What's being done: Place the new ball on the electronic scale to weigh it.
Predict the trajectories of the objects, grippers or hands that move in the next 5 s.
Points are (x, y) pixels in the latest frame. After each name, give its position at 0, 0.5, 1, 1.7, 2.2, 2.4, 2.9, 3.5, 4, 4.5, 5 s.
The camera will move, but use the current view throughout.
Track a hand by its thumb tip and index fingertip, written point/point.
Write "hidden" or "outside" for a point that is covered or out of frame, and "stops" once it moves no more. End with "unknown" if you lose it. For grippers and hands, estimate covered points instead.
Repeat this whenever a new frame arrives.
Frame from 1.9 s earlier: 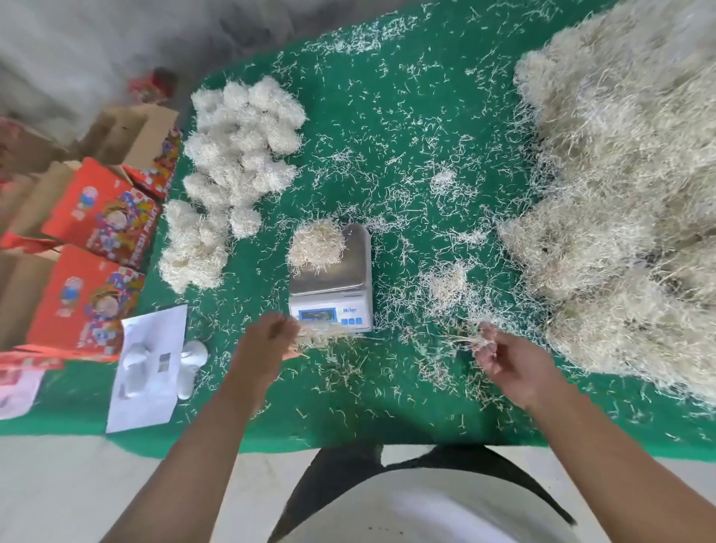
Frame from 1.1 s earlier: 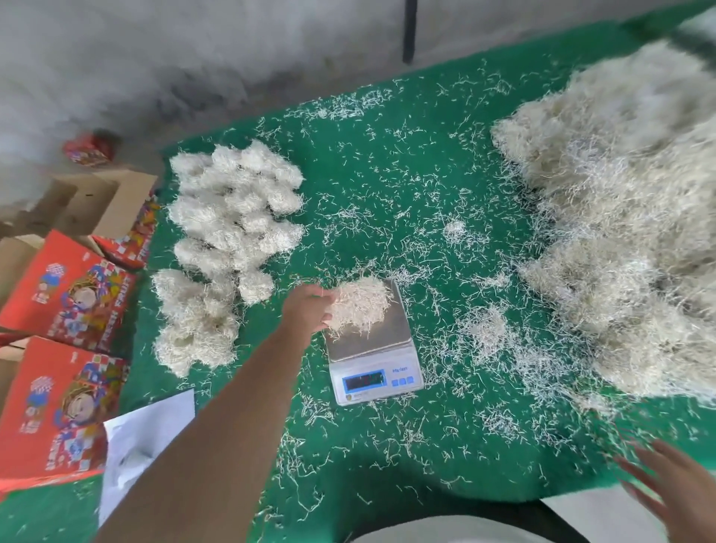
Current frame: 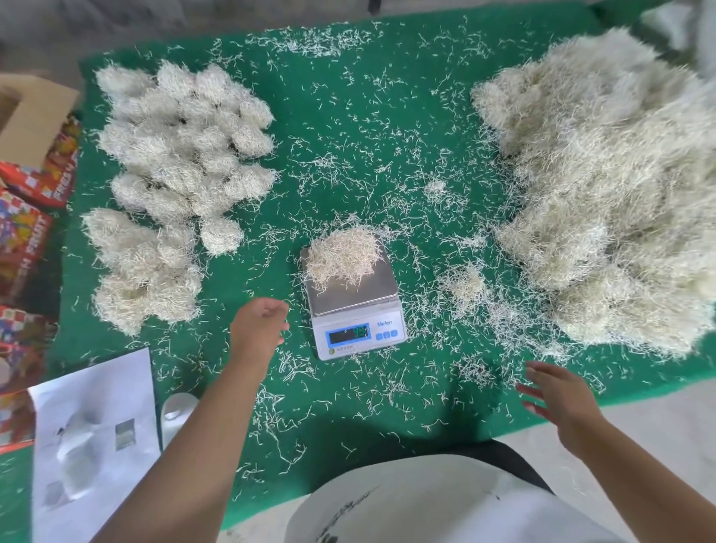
small tuft of loose pale shreds: (464, 287) (464, 287) (464, 287) (464, 287) (464, 287) (464, 287) (464, 287) (457, 300) (444, 387) (419, 387) (315, 398)
left hand: (281, 306)/(284, 304) (311, 365)/(315, 363) (341, 374)/(346, 373) (421, 359)/(419, 355) (369, 250)/(372, 253) (349, 240)/(355, 242) (344, 384)/(349, 395) (337, 481)/(343, 487) (464, 403)/(456, 370) (411, 388)/(406, 403) (301, 396)/(302, 410)
right hand: (530, 377)/(524, 368) (494, 344)/(491, 325) (498, 349)/(495, 327) (465, 375)/(450, 356) (497, 389)/(489, 380) (509, 400)/(504, 395) (494, 357)/(486, 336) (469, 334)/(455, 313) (471, 400)/(468, 398) (566, 341)/(566, 342) (530, 298)/(534, 287)

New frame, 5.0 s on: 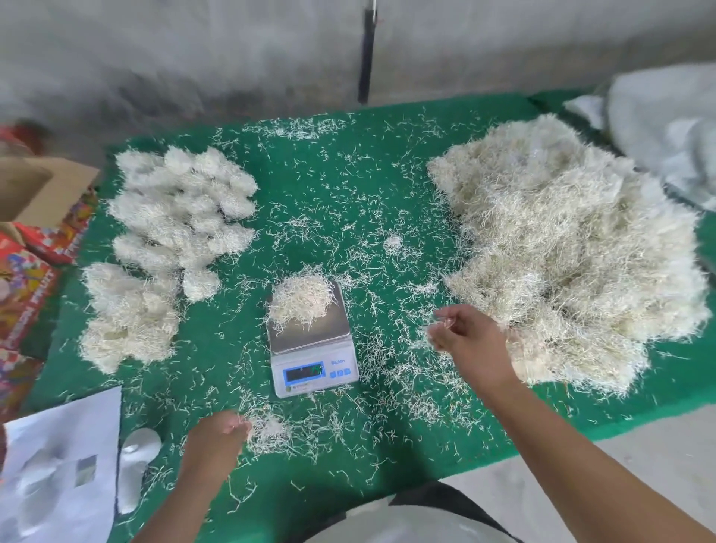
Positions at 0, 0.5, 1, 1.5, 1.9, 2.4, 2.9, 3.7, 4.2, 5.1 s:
ball of pale shredded strands: (301, 300) (301, 300) (301, 300) (301, 300) (301, 300) (307, 304) (314, 300) (317, 299) (334, 309) (284, 314)
small tuft of loose pale shreds: (266, 431) (244, 454) stops
left hand: (247, 424)/(245, 437) (209, 466)/(210, 481) (185, 459)/(185, 448) (237, 369)/(230, 369) (296, 299)/(260, 254) (335, 318)/(329, 296) (324, 297)/(312, 312) (312, 298)/(325, 288) (337, 302)/(332, 263) (268, 290)/(284, 305)
right hand: (433, 328)/(435, 318) (293, 274)/(287, 271) (354, 313)/(346, 310) (386, 364)/(379, 364) (404, 404)/(397, 410) (429, 441)/(425, 437) (404, 387)/(396, 382) (333, 269)/(291, 291) (334, 302)/(307, 305) (284, 328)/(277, 320)

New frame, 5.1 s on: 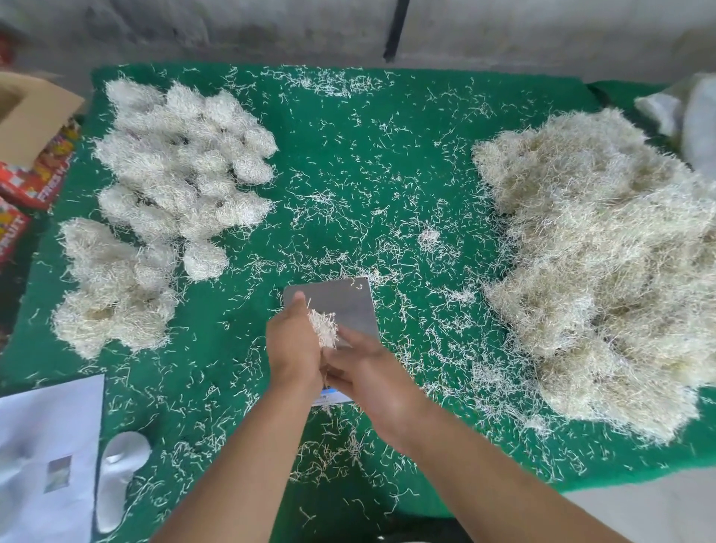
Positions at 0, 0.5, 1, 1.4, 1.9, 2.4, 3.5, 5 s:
ball of pale shredded strands: (320, 329) (315, 320) (389, 278) (417, 344) (298, 331) (433, 332) (454, 207) (437, 219)
left hand: (300, 294)/(317, 314) (284, 306)/(307, 324) (325, 341)/(322, 341) (313, 319)/(322, 318) (264, 394)/(282, 396) (332, 370)/(339, 372) (449, 145)/(479, 83) (475, 155)/(429, 134)
right hand: (325, 355)/(315, 343) (314, 325)/(316, 300) (393, 260)/(407, 255) (414, 327)/(432, 313) (292, 335)/(311, 311) (428, 327)/(449, 312) (527, 94)/(424, 127) (451, 198)/(458, 220)

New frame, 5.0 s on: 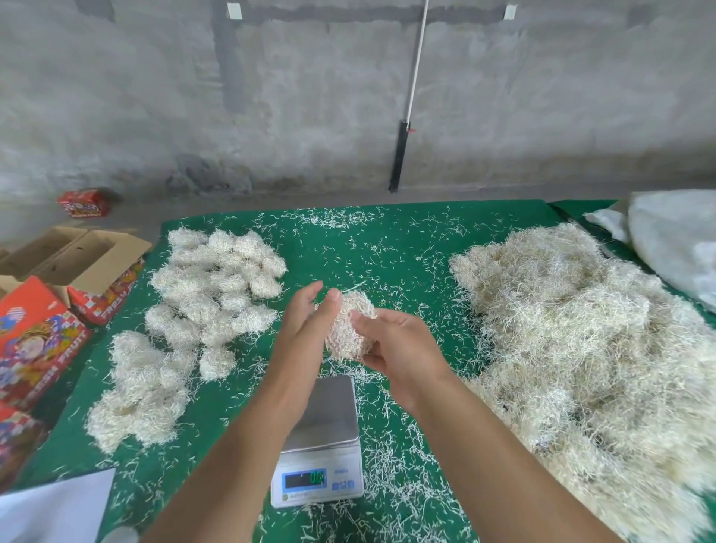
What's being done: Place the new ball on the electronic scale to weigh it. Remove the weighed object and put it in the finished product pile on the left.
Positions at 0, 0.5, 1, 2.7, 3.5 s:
ball of pale shredded strands: (349, 325) (301, 404) (314, 399) (302, 395) hidden
left hand: (339, 292)/(333, 276) (304, 412)/(282, 389) (311, 404)/(294, 388) (249, 415)/(261, 380) unknown
right hand: (347, 312)/(357, 325) (353, 407)/(356, 408) (379, 509)/(380, 511) (300, 418)/(314, 379) unknown

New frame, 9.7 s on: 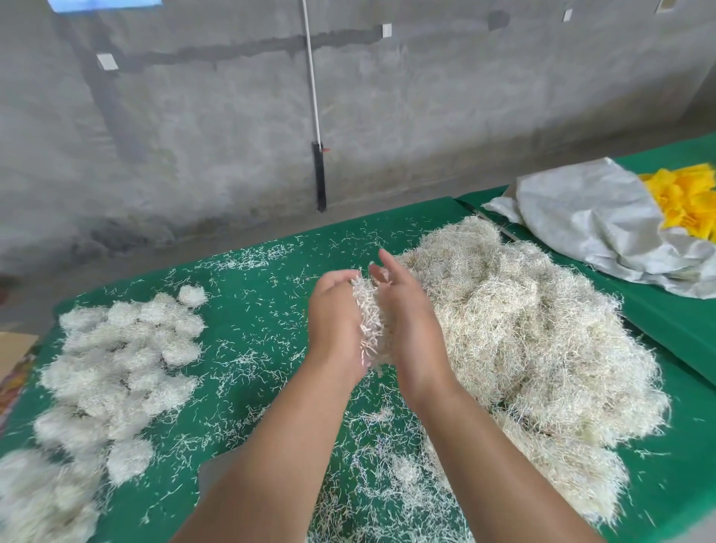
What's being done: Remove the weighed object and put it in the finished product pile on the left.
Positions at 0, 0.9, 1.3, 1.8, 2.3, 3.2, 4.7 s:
ball of pale shredded strands: (368, 317) (401, 343) (371, 377) (381, 397) (301, 472) (245, 485) (245, 485)
left hand: (349, 292)/(362, 273) (411, 330)/(402, 340) (350, 339)/(368, 344) (353, 350)/(376, 375) (292, 476)/(278, 471) (178, 522)/(181, 536) outside
right hand: (376, 291)/(373, 251) (408, 322)/(361, 336) (388, 337)/(376, 329) (373, 397)/(390, 372) (347, 498)/(364, 464) outside outside

